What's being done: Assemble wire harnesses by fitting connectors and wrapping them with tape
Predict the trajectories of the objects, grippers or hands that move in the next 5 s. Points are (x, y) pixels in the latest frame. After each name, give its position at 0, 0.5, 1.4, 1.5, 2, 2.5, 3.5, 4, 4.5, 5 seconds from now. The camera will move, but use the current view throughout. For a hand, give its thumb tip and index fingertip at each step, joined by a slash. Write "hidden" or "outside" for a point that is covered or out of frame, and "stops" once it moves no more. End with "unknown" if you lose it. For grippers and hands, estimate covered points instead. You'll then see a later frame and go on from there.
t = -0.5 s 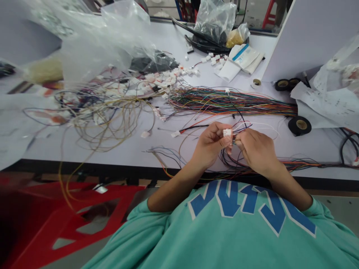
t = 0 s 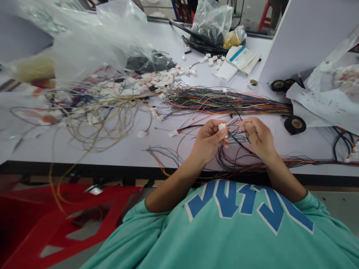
multicolored wire harness with white connectors: (231, 137) (231, 135) (230, 136) (230, 136) (230, 136) (231, 137) (231, 138) (198, 124) (191, 116) (207, 111)
left hand: (230, 131)/(225, 126) (228, 125)/(221, 124) (229, 130)/(228, 123) (230, 131)/(229, 123) (230, 132)/(230, 125) (232, 135)/(230, 127) (233, 136)/(231, 128) (140, 88)/(146, 82) (78, 34)/(69, 16) (118, 61)/(101, 36)
right hand: (245, 123)/(239, 129) (250, 131)/(247, 113) (242, 132)/(236, 135) (242, 132)/(236, 137) (241, 135)/(237, 142) (239, 136)/(236, 143) (235, 136)/(231, 142) (255, 119)/(252, 114) (214, 96)/(223, 52) (174, 81)/(177, 94)

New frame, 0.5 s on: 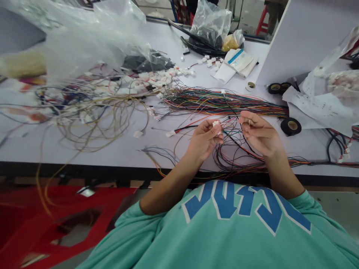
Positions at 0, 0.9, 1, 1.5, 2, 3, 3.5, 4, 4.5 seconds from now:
multicolored wire harness with white connectors: (229, 135) (228, 136) (228, 136) (228, 137) (229, 137) (229, 139) (196, 124) (190, 117) (205, 112)
left hand: (226, 126)/(219, 125) (228, 131)/(226, 124) (228, 131)/(227, 124) (228, 132)/(228, 126) (230, 135)/(228, 128) (231, 136)/(229, 129) (139, 87)/(145, 81) (79, 32)/(72, 15) (117, 60)/(101, 35)
right hand: (247, 132)/(245, 114) (240, 132)/(234, 136) (240, 133)/(234, 137) (239, 136)/(235, 142) (237, 136)/(234, 143) (233, 136)/(229, 143) (253, 120)/(250, 115) (213, 97)/(222, 55) (173, 82)/(176, 94)

